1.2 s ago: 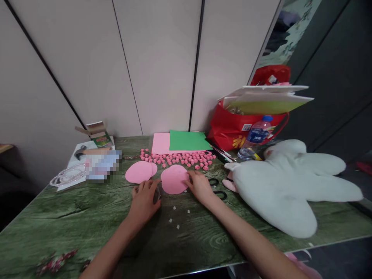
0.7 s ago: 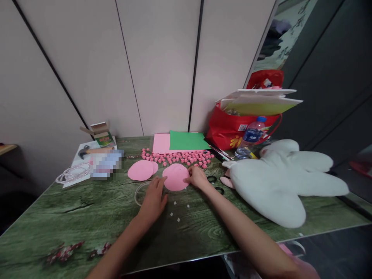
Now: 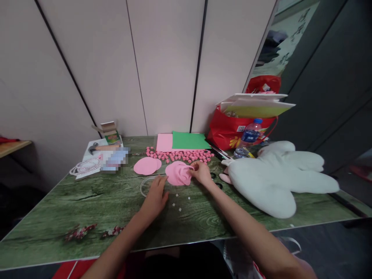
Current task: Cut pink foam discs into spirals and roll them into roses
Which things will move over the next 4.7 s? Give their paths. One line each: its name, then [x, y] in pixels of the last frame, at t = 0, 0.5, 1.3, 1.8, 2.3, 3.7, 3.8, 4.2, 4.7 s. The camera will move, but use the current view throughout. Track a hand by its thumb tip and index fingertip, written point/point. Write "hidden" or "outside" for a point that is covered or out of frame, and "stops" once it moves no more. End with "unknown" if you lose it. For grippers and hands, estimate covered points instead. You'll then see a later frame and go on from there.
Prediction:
pink spiral-cut foam disc: [181, 174] [188, 171] [176, 177] [176, 184] stops
left hand: [166, 192]/[170, 178] [188, 178]/[190, 176] [175, 166]/[177, 167] [177, 171]/[178, 172] [177, 171]/[176, 174] stops
right hand: [189, 171]/[191, 168] [190, 168]/[194, 163] [179, 171]/[179, 166] [177, 170]/[178, 172] [179, 171]/[177, 171] [178, 171]/[177, 173] [178, 171]/[177, 173] [178, 173]/[178, 171] [179, 171]/[179, 169]

